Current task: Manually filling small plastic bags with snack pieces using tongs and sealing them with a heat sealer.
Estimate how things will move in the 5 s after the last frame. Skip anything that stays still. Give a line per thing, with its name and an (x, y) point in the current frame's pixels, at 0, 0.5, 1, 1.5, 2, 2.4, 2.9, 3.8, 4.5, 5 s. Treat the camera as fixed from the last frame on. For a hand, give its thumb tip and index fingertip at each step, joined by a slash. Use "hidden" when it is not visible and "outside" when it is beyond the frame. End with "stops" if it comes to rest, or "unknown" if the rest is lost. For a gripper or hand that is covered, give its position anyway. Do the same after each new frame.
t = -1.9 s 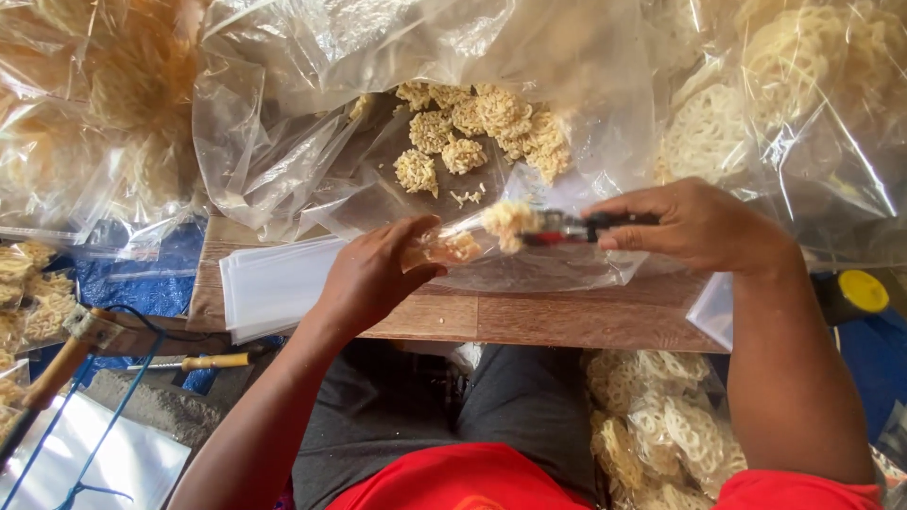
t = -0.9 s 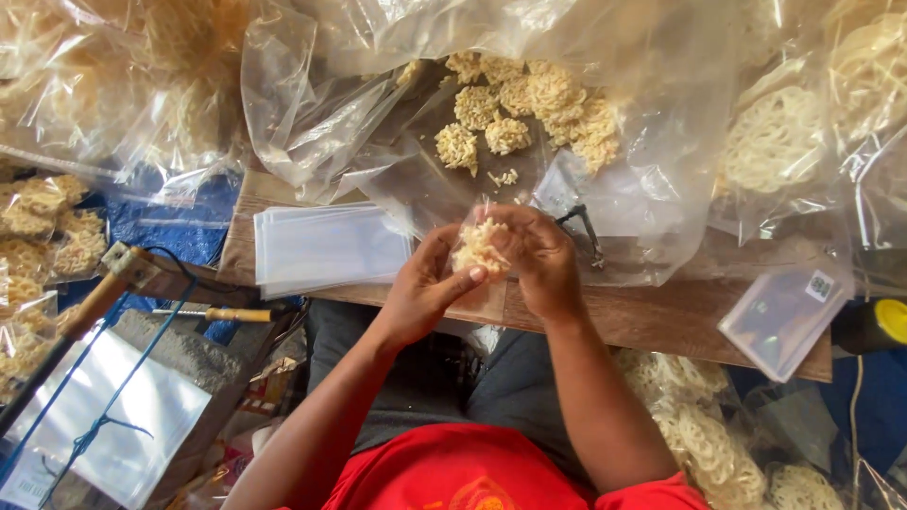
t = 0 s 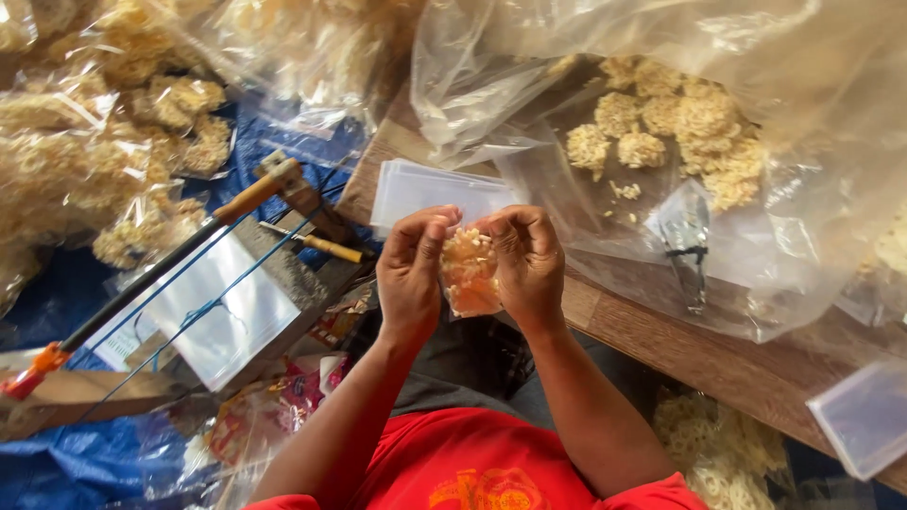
metal tongs with black band: (689, 258) (689, 258) (689, 258) (689, 258) (689, 258) (689, 258) (689, 258) (706, 267) (689, 267) (616, 198)
small clear snack bag: (469, 266) (343, 291) (274, 307) (236, 318) (242, 312) (239, 311) (264, 311) hidden hidden hidden
small clear snack bag: hidden hidden hidden hidden hidden hidden hidden (482, 222) (472, 205) (479, 213)
round puffed rice cracker: (468, 252) (338, 282) (271, 302) (220, 306) (224, 300) (222, 299) (250, 300) hidden hidden hidden
left hand: (438, 225)/(447, 221) (275, 278)/(267, 279) (230, 320)/(221, 304) (151, 317)/(137, 325) (152, 314)/(140, 332) (152, 313)/(138, 333) (184, 317)/(153, 326) (336, 274)/(317, 209) (486, 241)/(488, 233) (463, 199)/(469, 201)
right hand: (493, 218)/(491, 220) (345, 242)/(363, 249) (281, 272)/(268, 265) (228, 250)/(255, 240) (227, 242)/(262, 237) (225, 243)/(261, 238) (265, 241)/(294, 232) (737, 289)/(748, 281) (704, 294)/(744, 271) (630, 215)/(652, 177)

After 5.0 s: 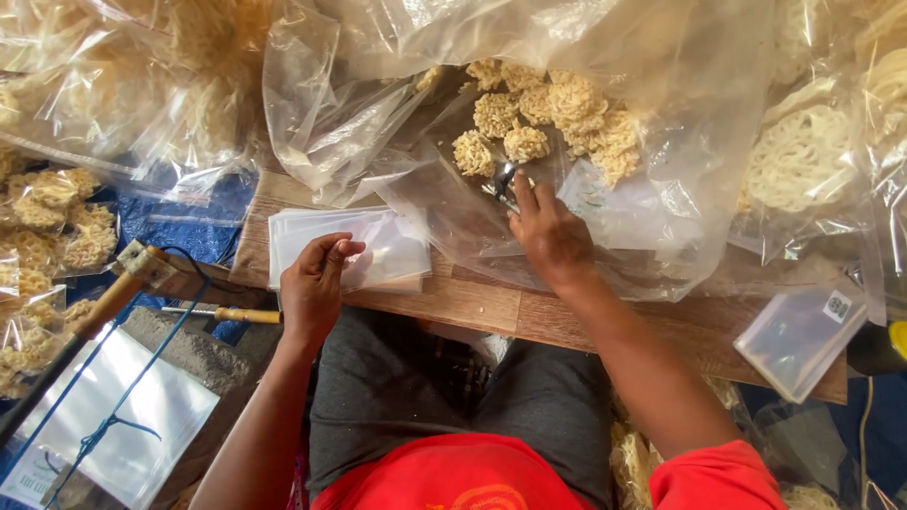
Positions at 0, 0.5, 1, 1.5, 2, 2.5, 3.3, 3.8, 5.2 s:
metal tongs with black band: (510, 188) (594, 194) (636, 252) (605, 271) (541, 337) (622, 207) (603, 154) (623, 219) (579, 259)
small clear snack bag: (366, 249) (426, 209) (487, 226) (492, 299) (458, 363) (408, 345) (470, 232) (489, 247) (489, 276)
round puffed rice cracker: (473, 153) (532, 148) (557, 223) (524, 263) (489, 314) (407, 299) (477, 223) (498, 247) hidden
round puffed rice cracker: (526, 143) (526, 143) (526, 143) (526, 143) (526, 143) (526, 143) (548, 116) (547, 209) (501, 269)
left hand: (345, 241)/(354, 239) (442, 217)/(431, 191) (505, 230)/(500, 202) (510, 286)/(519, 259) (481, 312)/(489, 294) (359, 271)/(413, 261) (483, 257)/(449, 166) (490, 281)/(499, 186) (499, 301)/(509, 248)
right hand: (513, 207)/(517, 168) (616, 224)/(617, 198) (689, 291)/(674, 250) (664, 292)/(634, 264) (589, 352)/(556, 317) (639, 250)/(639, 205) (626, 191)/(626, 170) (677, 244)/(661, 220) (620, 274)/(599, 250)

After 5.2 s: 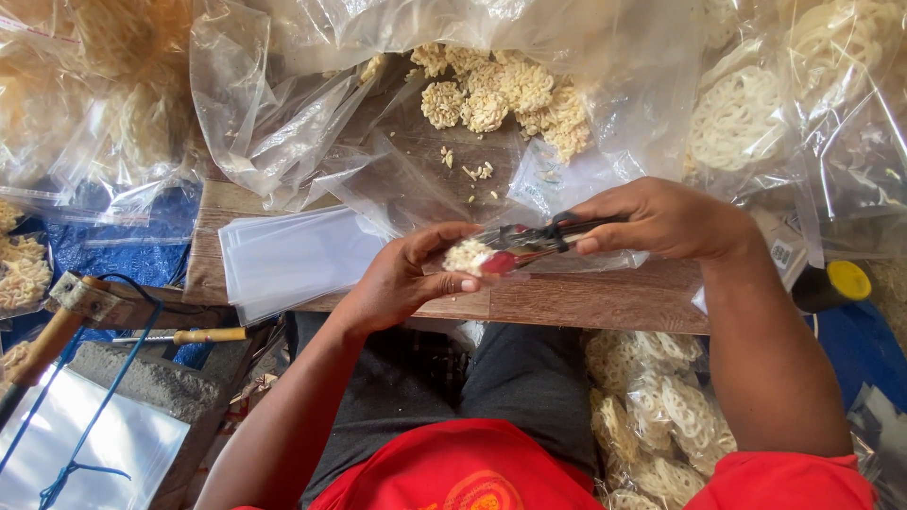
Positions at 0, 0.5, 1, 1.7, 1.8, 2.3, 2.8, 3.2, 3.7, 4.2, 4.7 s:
metal tongs with black band: (546, 239) (568, 195) (529, 159) (404, 87) (403, 85) (511, 131) (493, 168) (468, 162) (499, 178) (530, 195) (524, 200)
small clear snack bag: (462, 266) (419, 310) (392, 396) (353, 366) (341, 367) (372, 234) (362, 247) (355, 264) (356, 278) (360, 293) (330, 292)
round puffed rice cracker: hidden (415, 330) (398, 431) (369, 391) (359, 392) hidden hidden hidden (360, 315) (360, 329) (333, 324)
round puffed rice cracker: (469, 258) (419, 299) (382, 375) (339, 352) (325, 356) (363, 242) (355, 256) (348, 272) (348, 273) (358, 288) (327, 285)
round puffed rice cracker: hidden hidden hidden hidden hidden (427, 132) (427, 132) (427, 132) (460, 131) (497, 135) (490, 140)
left hand: (475, 289)/(478, 236) (420, 293)/(421, 266) (356, 343)/(398, 337) (357, 372)/(334, 313) (341, 383)/(320, 317) (373, 274)/(342, 199) (369, 285)/(340, 226) (372, 300)/(344, 243) (363, 296)/(346, 254) (362, 318)/(354, 269) (341, 315)/(327, 267)
right hand: (587, 250)/(564, 229) (600, 219)/(580, 181) (533, 178)/(542, 163) (405, 106)/(428, 104) (413, 105)/(430, 102) (531, 160)/(534, 145) (507, 187)/(516, 168) (476, 181)/(485, 171) (509, 204)/(520, 185) (535, 227)/(537, 211) (530, 226)/(533, 214)

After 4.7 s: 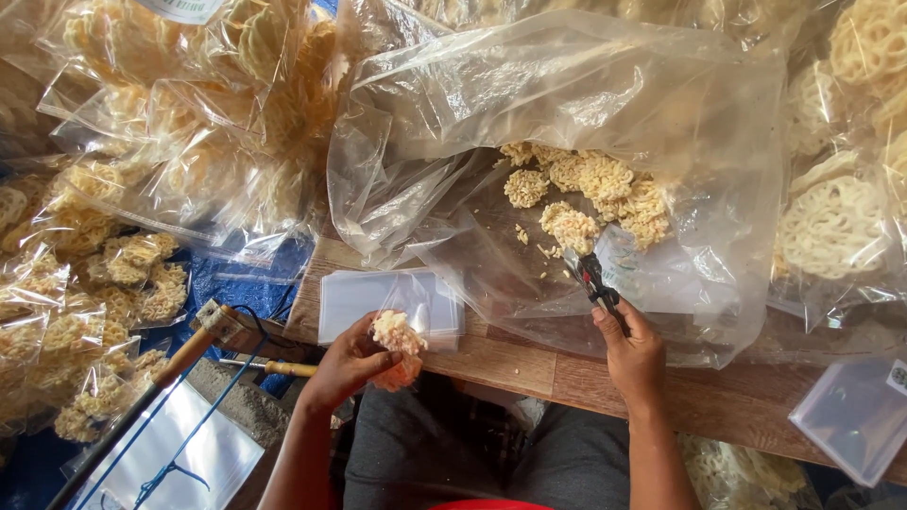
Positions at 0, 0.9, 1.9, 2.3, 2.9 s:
metal tongs with black band: (595, 283) (597, 286) (593, 289) (620, 283) hidden
round puffed rice cracker: (565, 224) (569, 224) (552, 260) (576, 270) (576, 270)
right hand: (598, 310)/(603, 298) (599, 313)/(606, 299) (593, 314)/(600, 300) (614, 307)/(644, 273) (495, 151)/(536, 62)

